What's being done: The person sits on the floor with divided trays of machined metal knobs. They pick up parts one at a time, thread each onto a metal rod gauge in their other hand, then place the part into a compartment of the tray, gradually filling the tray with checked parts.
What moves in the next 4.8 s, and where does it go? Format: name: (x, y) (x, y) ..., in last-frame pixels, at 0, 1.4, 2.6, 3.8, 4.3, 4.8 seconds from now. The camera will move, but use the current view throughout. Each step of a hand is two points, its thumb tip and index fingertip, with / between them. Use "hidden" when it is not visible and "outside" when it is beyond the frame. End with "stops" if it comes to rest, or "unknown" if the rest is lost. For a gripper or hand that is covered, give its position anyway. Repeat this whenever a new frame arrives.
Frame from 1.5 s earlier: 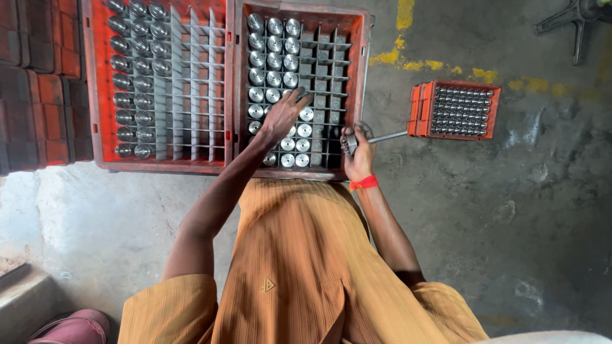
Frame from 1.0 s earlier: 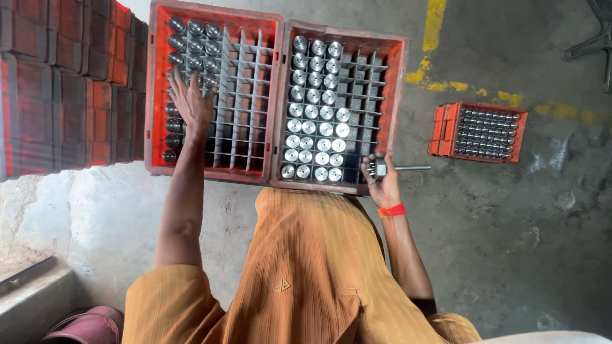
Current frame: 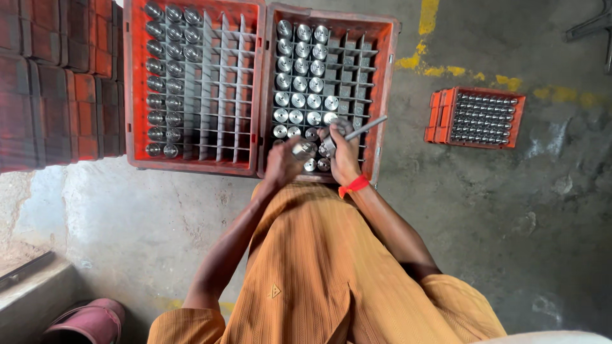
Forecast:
metal rod gauge: (348, 137) (373, 160) (355, 145) (383, 162) (356, 162) (350, 142)
machined metal knob: (303, 149) (333, 85) stops
machined metal knob: (193, 54) (192, 52) (328, 164) (335, 68) stops
machined metal knob: (193, 35) (193, 35) (193, 35) (194, 35) (187, 52) (323, 156)
left hand: (301, 142)/(301, 134) (205, 56)/(182, 36) (336, 181)/(333, 167) (207, 44)/(184, 16) (201, 56)/(198, 40) (324, 167)/(323, 152)
right hand: (332, 126)/(333, 123) (364, 146)/(353, 151) (334, 137)/(334, 132) (374, 149)/(366, 154) (345, 152)/(341, 153) (333, 129)/(335, 124)

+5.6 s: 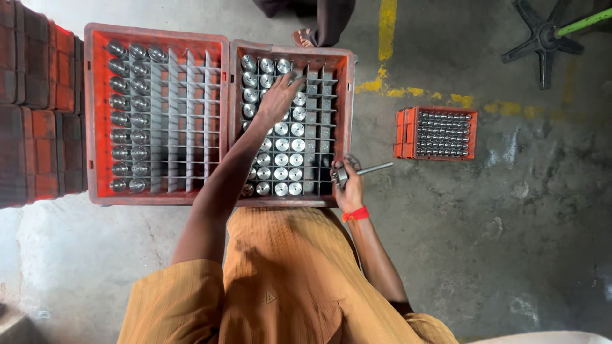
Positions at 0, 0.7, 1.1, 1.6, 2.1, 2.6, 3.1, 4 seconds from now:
metal rod gauge: (358, 173) (343, 186) (340, 191) (318, 154) (362, 158) (355, 179) (333, 172) (326, 162)
machined metal knob: (157, 54) (159, 53) (137, 54) (287, 173) (295, 145) (296, 67) stops
machined metal knob: (137, 184) (137, 184) (137, 184) (137, 184) (137, 184) (137, 184) (140, 183) (267, 169)
left hand: (300, 89)/(313, 68) (171, 61)/(144, 37) (154, 57)/(129, 50) (290, 182)/(287, 166) (308, 152)/(296, 132) (277, 103)/(278, 91) (148, 173)/(132, 168) (278, 173)/(268, 159)
right hand: (346, 158)/(346, 154) (335, 174)/(326, 179) (331, 178)/(325, 178) (301, 146)/(303, 140) (350, 141)/(349, 138) (345, 161)/(343, 159) (321, 160)/(313, 167) (310, 153)/(308, 150)

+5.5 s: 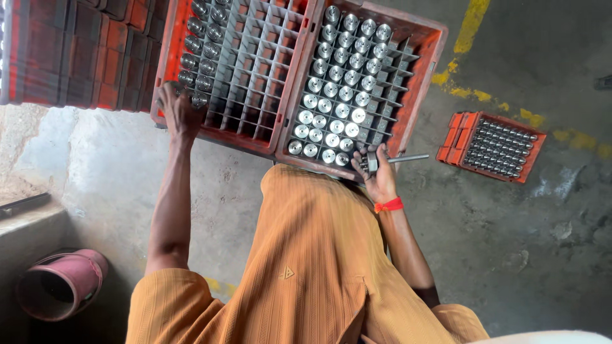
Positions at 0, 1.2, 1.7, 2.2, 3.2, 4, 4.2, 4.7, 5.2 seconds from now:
metal rod gauge: (390, 161) (417, 164) (413, 172) (386, 165) (391, 158) (406, 160) (393, 154) (368, 153) (378, 161)
machined metal knob: (195, 114) (357, 169) (372, 171) stops
machined metal knob: (184, 95) (184, 95) (184, 95) (173, 97) (348, 167) (361, 150) stops
machined metal knob: (179, 111) (179, 111) (179, 111) (179, 111) (179, 111) (179, 111) (179, 111) (261, 114) (348, 170)
left hand: (210, 102)/(191, 85) (357, 180)/(359, 158) (262, 122)/(275, 103) (184, 99)/(168, 85) (352, 184)/(347, 161) (181, 113)/(164, 101) (180, 114)/(165, 103) (271, 125)/(273, 111) (348, 186)/(343, 173)
right hand: (382, 146)/(371, 150) (404, 146)/(406, 141) (424, 156)/(412, 154) (379, 151)/(368, 155) (380, 141)/(381, 136) (394, 142)/(395, 138) (382, 139)/(383, 136) (355, 143)/(355, 138) (362, 146)/(361, 141)

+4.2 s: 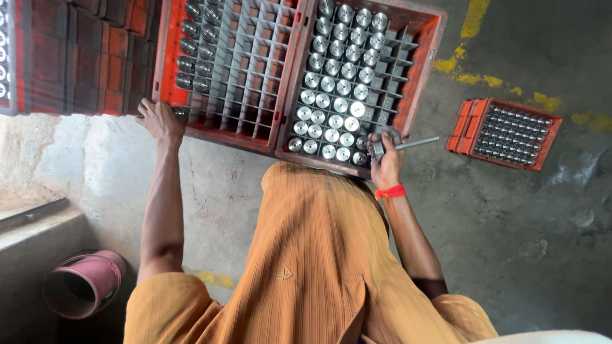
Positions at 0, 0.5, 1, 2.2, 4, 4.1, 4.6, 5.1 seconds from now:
metal rod gauge: (397, 146) (371, 146) (381, 154) (401, 151) (408, 161) (403, 155) (385, 159) (371, 143)
machined metal knob: (179, 113) (259, 112) (351, 164) hidden (380, 148) stops
machined metal knob: (201, 85) (201, 85) (201, 85) (200, 85) (367, 128) stops
machined metal knob: (184, 81) (184, 81) (184, 81) (184, 81) (184, 81) (184, 81) (170, 83) (341, 157)
left hand: (181, 116)/(165, 106) (271, 123)/(272, 109) (352, 181)/(347, 167) (209, 87)/(192, 78) (207, 97)/(194, 68) (197, 87)/(172, 63) (199, 87)/(188, 77) (344, 173)/(341, 158)
right hand: (385, 132)/(385, 128) (357, 137)/(358, 131) (364, 140)/(363, 135) (388, 135)/(389, 130) (396, 143)/(398, 138) (390, 139)/(392, 133) (370, 145)/(370, 139) (355, 131)/(356, 126)

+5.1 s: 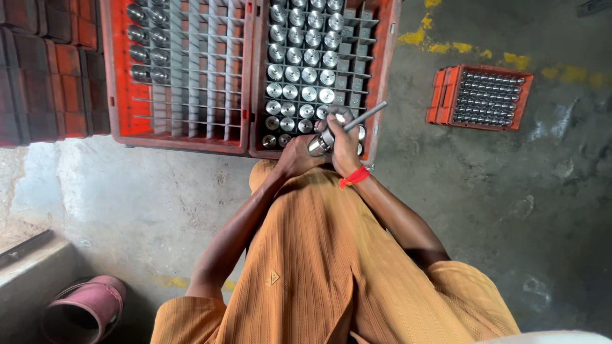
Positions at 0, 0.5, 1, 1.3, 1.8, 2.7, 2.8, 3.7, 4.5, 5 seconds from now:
metal rod gauge: (346, 127) (407, 128) (392, 142) (374, 134) (351, 133) (411, 123) (413, 127) (364, 131) (357, 128) (383, 127)
machined metal knob: (318, 145) (341, 121) (358, 114) stops
machined metal knob: (159, 75) (159, 75) (159, 75) (160, 73) (228, 90) (328, 112) (337, 101) (344, 96) stops
machined metal knob: (140, 74) (140, 74) (140, 74) (140, 74) (140, 74) (140, 74) (140, 74) (135, 72) (327, 144) (345, 140)
left hand: (324, 161)/(319, 146) (344, 141)/(343, 118) (249, 101)/(253, 89) (176, 75)/(150, 57) (243, 103)/(241, 90) (333, 123)/(328, 103) (329, 111)/(336, 90) (151, 73)/(131, 59) (332, 157)/(326, 145) (350, 155)/(348, 137)
right hand: (329, 117)/(329, 112) (390, 112)/(393, 105) (378, 126)/(378, 119) (359, 120)/(361, 115) (335, 123)/(334, 118) (394, 109)/(396, 102) (397, 112)/(399, 104) (350, 119)/(351, 114) (338, 115)/(337, 112) (371, 113)/(370, 105)

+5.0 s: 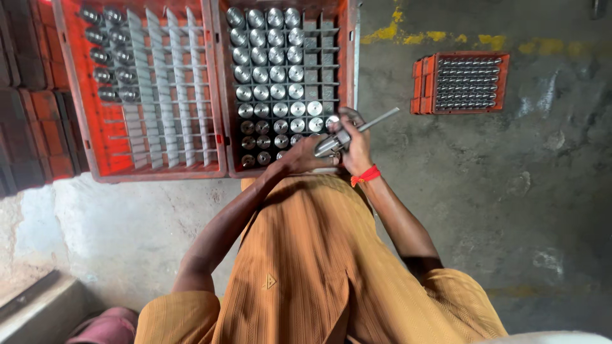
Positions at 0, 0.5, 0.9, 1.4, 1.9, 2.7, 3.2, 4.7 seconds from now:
metal rod gauge: (361, 129) (377, 129) (366, 132) (358, 146) (336, 124) (370, 127) (357, 135) (383, 124)
machined metal knob: (325, 147) (334, 106) stops
machined metal knob: (128, 95) (128, 95) (128, 95) (107, 101) (306, 147) (319, 88) (322, 88) hidden
machined metal knob: (108, 94) (108, 94) (108, 94) (108, 94) (108, 94) (108, 94) (108, 94) (329, 92)
left hand: (333, 160)/(328, 143) (295, 121)/(312, 103) (147, 90)/(118, 72) (131, 97)/(114, 85) (311, 157)/(306, 143) (300, 99)/(314, 85) (124, 85)/(94, 74) (328, 108)/(333, 84)
right hand: (346, 117)/(345, 109) (363, 112)/(363, 106) (349, 118)/(350, 112) (341, 135)/(340, 129) (316, 115)/(315, 110) (356, 112)/(355, 106) (341, 123)/(341, 118) (368, 106)/(369, 100)

